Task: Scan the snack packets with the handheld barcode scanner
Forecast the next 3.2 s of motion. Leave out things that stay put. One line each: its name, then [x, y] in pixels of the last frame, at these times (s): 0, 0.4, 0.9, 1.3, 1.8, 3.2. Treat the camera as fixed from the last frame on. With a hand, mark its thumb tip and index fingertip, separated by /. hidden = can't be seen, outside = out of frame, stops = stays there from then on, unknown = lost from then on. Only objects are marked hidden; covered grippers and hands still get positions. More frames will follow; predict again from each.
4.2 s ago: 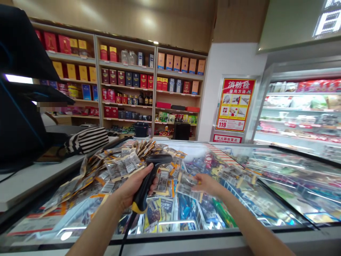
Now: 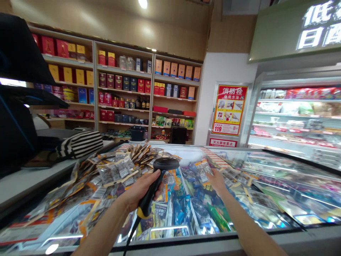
black and yellow barcode scanner: [156, 183] [140, 183] [136, 186] [142, 186] [153, 187] [131, 186]
clear snack packet with orange edges: [217, 175] [226, 174] hidden hidden hidden hidden
clear snack packet with orange edges: [172, 179] [172, 179] [172, 179] [183, 173] [194, 166] hidden
left hand: [160, 171]/[166, 178] [145, 171]/[150, 179] [142, 174]/[145, 183] [147, 174]/[153, 181] [158, 173]/[164, 180] [137, 172]/[142, 181]

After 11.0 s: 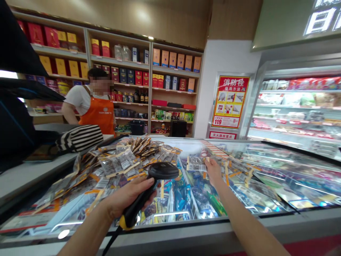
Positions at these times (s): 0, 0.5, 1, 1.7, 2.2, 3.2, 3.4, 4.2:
black and yellow barcode scanner: [149, 191] [131, 193] [97, 196] [104, 195] [131, 190] [131, 189] [125, 186] [135, 187]
clear snack packet with orange edges: [197, 164] [199, 164] [211, 169] hidden hidden hidden hidden hidden
clear snack packet with orange edges: [152, 190] [152, 190] [152, 190] [171, 165] [178, 161] [188, 157] stops
left hand: [155, 179]/[156, 189] [137, 181]/[139, 191] [106, 181]/[111, 191] [111, 180]/[116, 189] [135, 176]/[142, 183] [136, 175]/[141, 184] [130, 172]/[136, 182] [141, 173]/[145, 180]
right hand: [205, 160]/[203, 159] [209, 159]/[208, 159] [167, 179]/[169, 177] [178, 165]/[177, 158] [186, 159]/[185, 157] [195, 155]/[196, 154] stops

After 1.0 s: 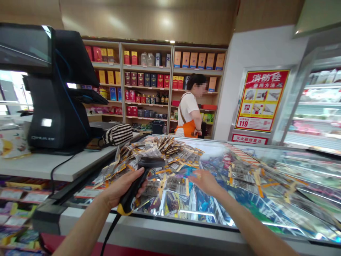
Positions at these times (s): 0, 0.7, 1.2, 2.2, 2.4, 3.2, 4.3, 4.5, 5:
black and yellow barcode scanner: [139, 181] [143, 182] [163, 181] [165, 180] [159, 177] [167, 179] [149, 174] [150, 175] [159, 176]
clear snack packet with orange edges: [176, 185] [195, 164] [203, 161] [213, 158] [213, 157] [211, 158] hidden hidden hidden
clear snack packet with orange edges: hidden hidden hidden hidden hidden hidden [185, 158] [184, 159] [211, 163]
left hand: [144, 170]/[148, 179] [148, 169]/[151, 178] [166, 169]/[171, 176] [169, 169]/[173, 177] [163, 165]/[168, 174] [172, 167]/[175, 175] [154, 163]/[159, 169] [155, 163]/[159, 170] [164, 165]/[165, 174]
right hand: [192, 177]/[193, 175] [202, 165]/[201, 157] [210, 160]/[210, 158] [220, 157]/[221, 156] [220, 156]/[220, 155] [218, 156]/[218, 155] [185, 156]/[189, 162] [183, 157]/[186, 160] [216, 157]/[214, 157]

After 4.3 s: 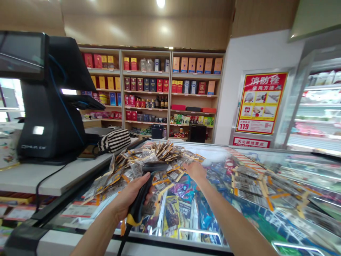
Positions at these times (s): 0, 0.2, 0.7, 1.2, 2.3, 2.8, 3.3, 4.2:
black and yellow barcode scanner: [145, 188] [146, 189] [156, 191] [168, 196] [154, 191] [153, 187] [183, 161] [180, 173]
clear snack packet with orange edges: [185, 166] [184, 167] [213, 172] [215, 171] hidden hidden hidden hidden
clear snack packet with orange edges: hidden hidden hidden hidden [196, 161] [193, 163] [225, 163] [226, 161]
left hand: [150, 175]/[156, 181] [151, 175]/[155, 183] [161, 177]/[163, 188] [174, 183]/[174, 193] [162, 177]/[162, 187] [162, 172]/[164, 181] [186, 153]/[189, 160] [186, 165]/[187, 175]
right hand: [186, 164]/[189, 170] [183, 165]/[187, 168] [219, 166]/[217, 164] [224, 166]/[221, 164] [225, 165]/[224, 169] [198, 165]/[196, 169] [235, 166]/[232, 165] [238, 165]/[235, 166]

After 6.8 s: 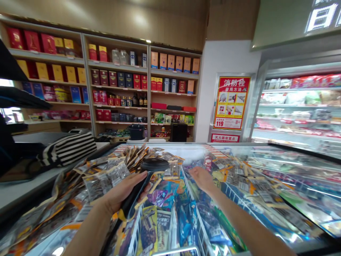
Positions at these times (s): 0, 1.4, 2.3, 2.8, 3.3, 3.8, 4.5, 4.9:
black and yellow barcode scanner: [141, 185] [149, 188] [142, 183] [144, 184] [145, 187] [140, 184] [140, 180] [140, 180]
clear snack packet with orange edges: [173, 171] [197, 164] [218, 169] hidden hidden hidden hidden hidden
clear snack packet with orange edges: hidden hidden [175, 169] [192, 162] [193, 162] [195, 162] hidden hidden
left hand: [148, 173]/[151, 182] [155, 179]/[160, 185] [146, 171]/[153, 177] [149, 174]/[153, 182] [152, 178]/[155, 187] [147, 174]/[150, 184] [145, 166]/[149, 172] [145, 167]/[150, 175]
right hand: [198, 170]/[200, 171] [207, 162]/[204, 161] [176, 171]/[181, 175] [199, 162]/[199, 161] unknown

